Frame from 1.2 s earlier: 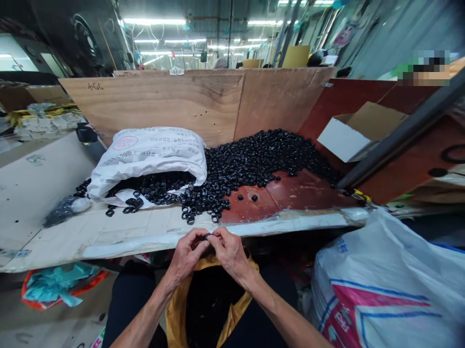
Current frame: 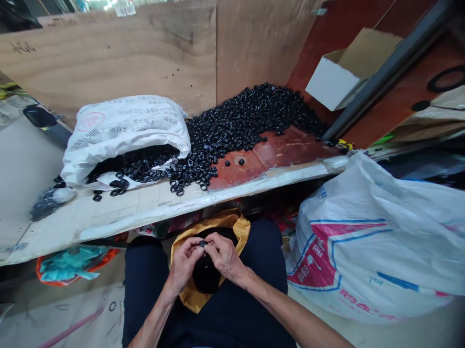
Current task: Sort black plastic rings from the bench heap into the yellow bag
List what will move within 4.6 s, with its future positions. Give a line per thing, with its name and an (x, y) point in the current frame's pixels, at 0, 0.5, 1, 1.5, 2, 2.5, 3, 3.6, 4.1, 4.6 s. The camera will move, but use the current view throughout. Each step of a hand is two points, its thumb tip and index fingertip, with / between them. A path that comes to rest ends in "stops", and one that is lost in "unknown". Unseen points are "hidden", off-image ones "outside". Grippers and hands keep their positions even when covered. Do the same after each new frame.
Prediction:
black plastic ring: hidden hidden hidden hidden (195, 190) (200, 187) (201, 187) (200, 188) (199, 187) (200, 200)
left hand: (202, 248)/(204, 243) (203, 251)/(203, 246) (201, 247)/(204, 241) (202, 189)/(200, 184) (197, 191)/(199, 184) (200, 192)/(201, 184) (202, 192)/(201, 187) (202, 192)/(202, 187) (199, 191)/(200, 186) (198, 205)/(201, 199)
right hand: (207, 245)/(206, 246) (207, 252)/(206, 252) (212, 241)/(211, 242) (207, 187)/(205, 181) (208, 185)/(202, 181) (206, 186)/(201, 183) (205, 187)/(201, 183) (203, 186)/(204, 192) (202, 192)/(203, 191) (205, 201)/(202, 201)

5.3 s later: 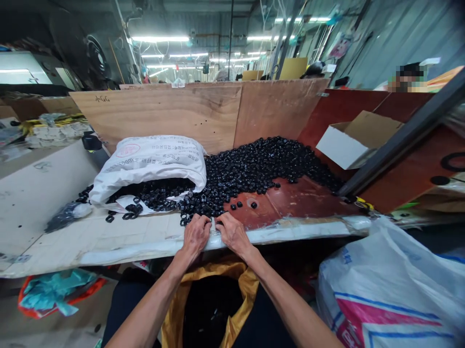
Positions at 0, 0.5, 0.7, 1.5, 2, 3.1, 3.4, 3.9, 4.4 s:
left hand: (207, 223)/(210, 223) (212, 229)/(211, 221) (213, 230)/(212, 221) (215, 231)/(218, 228) (214, 230)/(218, 226) (214, 229)/(215, 224) (214, 228)/(215, 224) (213, 229)/(215, 226) (207, 258)/(211, 252)
right hand: (218, 224)/(214, 223) (219, 226)/(215, 219) (218, 226)/(215, 224) (215, 223)/(220, 233) (218, 224)/(212, 229) (216, 226)/(215, 221) (216, 225)/(218, 230) (218, 226)/(216, 227) (213, 248)/(215, 258)

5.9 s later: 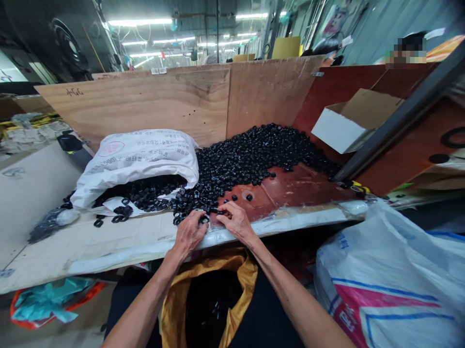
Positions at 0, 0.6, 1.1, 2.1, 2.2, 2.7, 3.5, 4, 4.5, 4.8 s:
right hand: (220, 215)/(217, 212) (211, 222)/(208, 219) (210, 223)/(208, 219) (208, 220)/(206, 224) (208, 220)/(207, 224) (209, 221)/(207, 219) (210, 222)/(207, 219) (209, 220)/(208, 224) (209, 223)/(211, 230) (209, 223)/(211, 227)

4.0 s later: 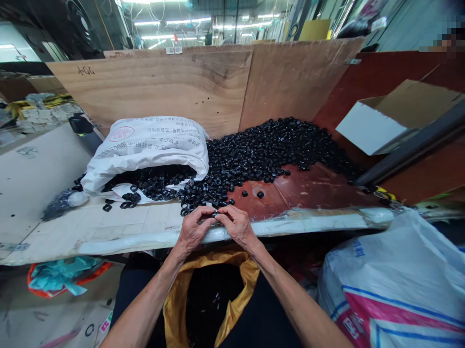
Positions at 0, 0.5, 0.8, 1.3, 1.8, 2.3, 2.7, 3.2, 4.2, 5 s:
black plastic ring: (214, 215) (214, 213) (214, 213) (213, 237) (204, 260) (208, 265) (214, 280) (209, 285) hidden hidden
left hand: (214, 219)/(215, 214) (213, 217)/(213, 212) (213, 218)/(213, 213) (212, 242)/(211, 235) (205, 268)/(205, 260) (207, 270)/(208, 265) (207, 288)/(216, 287) (207, 289)/(207, 286) (212, 208)/(219, 204) (217, 216)/(221, 209)
right hand: (218, 214)/(217, 218) (218, 217)/(220, 225) (219, 217)/(220, 221) (218, 237)/(216, 239) (209, 257)/(210, 267) (211, 261)/(211, 269) (214, 271)/(217, 282) (209, 289)/(213, 294) (234, 206)/(227, 200) (232, 211)/(227, 207)

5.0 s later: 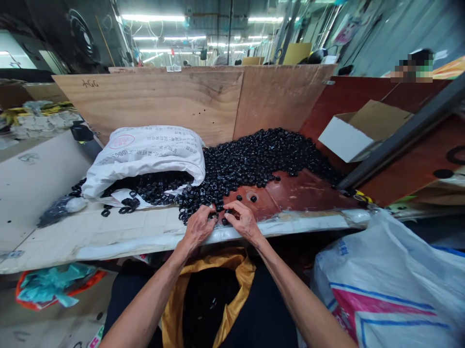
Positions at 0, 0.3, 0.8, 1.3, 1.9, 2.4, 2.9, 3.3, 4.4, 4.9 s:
black plastic ring: (213, 216) (210, 215) (211, 216) (214, 217) (212, 216) (214, 221) (210, 249) (207, 263) hidden hidden
black plastic cap: (225, 220) (224, 221) (214, 215) (214, 217) (213, 216) (214, 221) (211, 249) (208, 264) hidden hidden
black plastic ring: hidden hidden hidden hidden hidden hidden hidden (185, 224) (184, 223) (198, 220)
black plastic cap: (253, 199) (253, 199) (253, 199) (253, 199) (253, 199) (253, 199) (253, 199) (253, 199) hidden (227, 214)
left hand: (214, 219)/(217, 213) (211, 219)/(214, 213) (214, 220)/(212, 210) (214, 220)/(215, 216) (213, 220)/(214, 216) (215, 225)/(217, 221) (211, 258)/(212, 251) (208, 271)/(209, 263) (185, 226)/(181, 218) (204, 222)/(203, 216)
right hand: (228, 214)/(223, 210) (224, 217)/(224, 213) (217, 218)/(216, 213) (218, 217)/(214, 216) (219, 216)/(218, 225) (219, 218)/(218, 225) (216, 250)/(214, 254) (212, 266)/(212, 269) (235, 205)/(240, 192) (226, 216)/(221, 205)

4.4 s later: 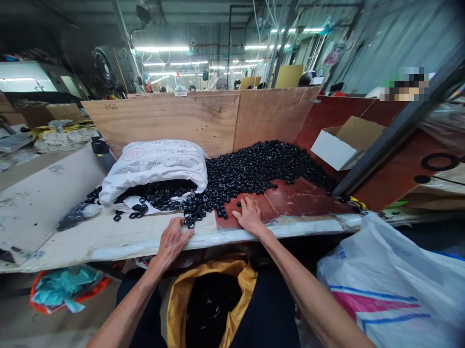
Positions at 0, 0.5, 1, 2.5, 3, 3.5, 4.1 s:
black plastic ring: (189, 225) (201, 223) (198, 225) (206, 218) (208, 218) (209, 219) (209, 223)
black plastic cap: hidden (228, 218) (217, 221) (223, 213) (210, 217) (210, 217) (209, 222)
left hand: (190, 229)/(186, 221) (207, 225)/(206, 220) (204, 226)/(203, 218) (207, 223)/(203, 216) (208, 224)/(206, 217) (210, 225)/(210, 220) (209, 225)/(210, 221)
right hand: (235, 210)/(240, 198) (227, 219)/(223, 210) (220, 224)/(216, 221) (222, 218)/(220, 211) (212, 222)/(210, 218) (211, 222)/(210, 219) (211, 220)/(212, 230)

